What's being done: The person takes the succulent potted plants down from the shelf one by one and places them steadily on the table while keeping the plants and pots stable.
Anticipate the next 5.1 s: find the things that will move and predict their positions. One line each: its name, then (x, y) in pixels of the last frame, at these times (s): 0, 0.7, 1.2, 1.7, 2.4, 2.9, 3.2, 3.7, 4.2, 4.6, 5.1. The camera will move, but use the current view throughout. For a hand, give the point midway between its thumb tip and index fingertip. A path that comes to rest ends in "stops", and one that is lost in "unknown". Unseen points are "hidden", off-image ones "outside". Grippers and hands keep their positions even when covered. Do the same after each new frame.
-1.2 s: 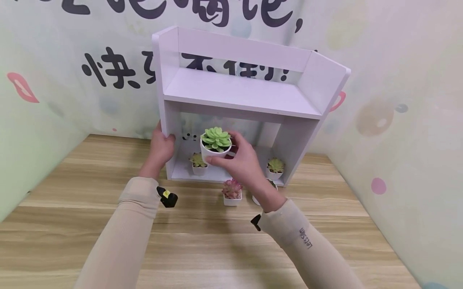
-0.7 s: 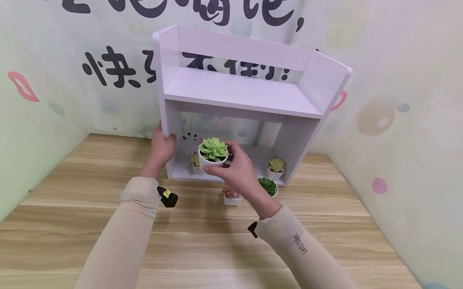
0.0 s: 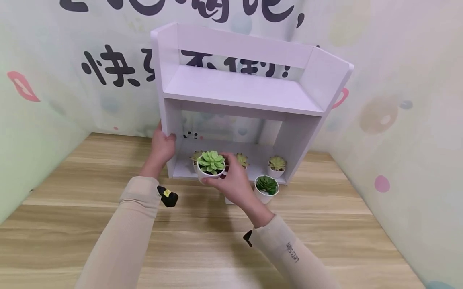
bright green succulent in round white pot: (211, 166) (207, 176) (204, 180) (203, 183) (202, 185) (203, 186) (206, 186) stops
right hand: (209, 167) (206, 175) (204, 181) (203, 183) (202, 185) (204, 186) (207, 186) (207, 188) (208, 185) (211, 183) (239, 166)

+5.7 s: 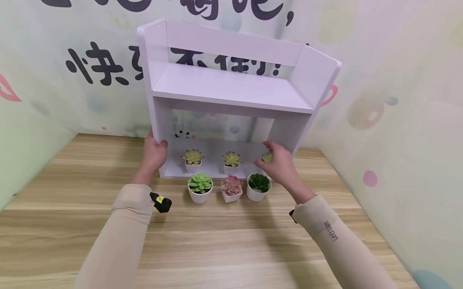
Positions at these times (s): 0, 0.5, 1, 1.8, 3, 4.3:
yellow-green succulent in square white pot: (268, 160) (268, 160) (268, 161) (266, 161) (268, 158) (284, 179)
right hand: (258, 152) (267, 154) (267, 154) (265, 159) (265, 157) (277, 175)

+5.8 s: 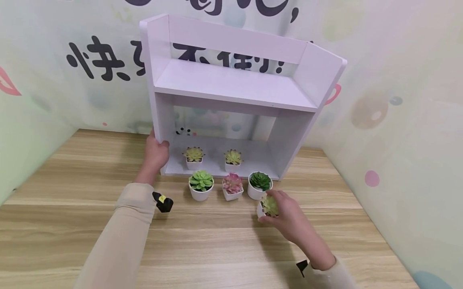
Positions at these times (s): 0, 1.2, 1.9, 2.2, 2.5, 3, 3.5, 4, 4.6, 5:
left hand: (161, 131) (163, 133) (164, 134) (164, 135) (164, 136) (165, 137) (165, 137) (165, 136) (165, 116) (164, 119)
right hand: (262, 204) (258, 208) (258, 209) (259, 209) (258, 209) (259, 209) (259, 209) (255, 207) (254, 177) (245, 160)

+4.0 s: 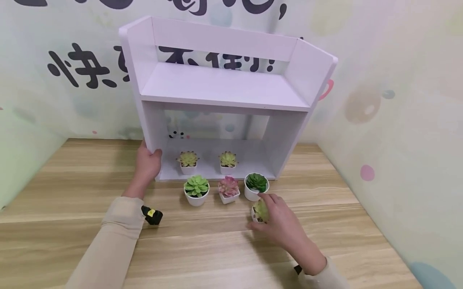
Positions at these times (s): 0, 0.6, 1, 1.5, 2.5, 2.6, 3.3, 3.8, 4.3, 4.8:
yellow-green succulent in square white pot: (228, 163) (228, 163) (228, 163) (228, 163) (228, 162) (229, 161) (240, 157) (246, 167) (245, 182) (243, 191)
left hand: (156, 142) (155, 121) (154, 124) stops
right hand: (252, 209) (250, 179) (240, 162) (233, 161) (229, 163) (230, 163) (240, 159) (245, 169) (246, 185) (244, 193)

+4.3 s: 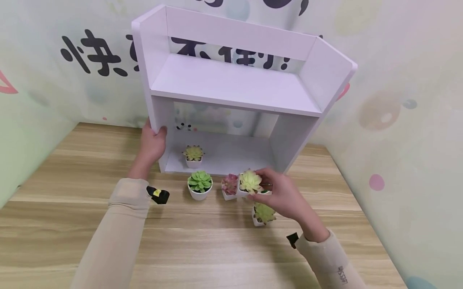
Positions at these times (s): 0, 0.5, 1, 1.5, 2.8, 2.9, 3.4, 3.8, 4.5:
yellow-green succulent in square white pot: (249, 184) (246, 192) (241, 199) (234, 207) (229, 213) stops
right hand: (249, 186) (247, 194) (242, 202) (235, 208) (232, 213) (231, 214) (232, 213) stops

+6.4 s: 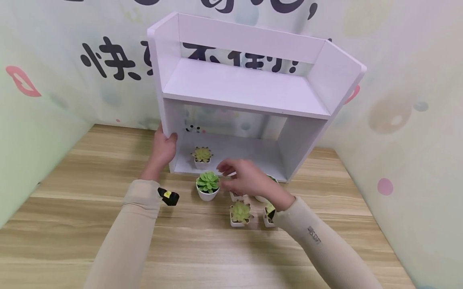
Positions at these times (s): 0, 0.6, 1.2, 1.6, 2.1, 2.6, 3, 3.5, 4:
yellow-green succulent in square white pot: (203, 157) (203, 157) (203, 157) (202, 158) (202, 157) (209, 154) (216, 152) (220, 153) (222, 162)
right hand: (217, 177) (213, 156) (206, 155) (204, 157) (204, 158) (211, 156) (218, 154) (222, 156) (224, 165)

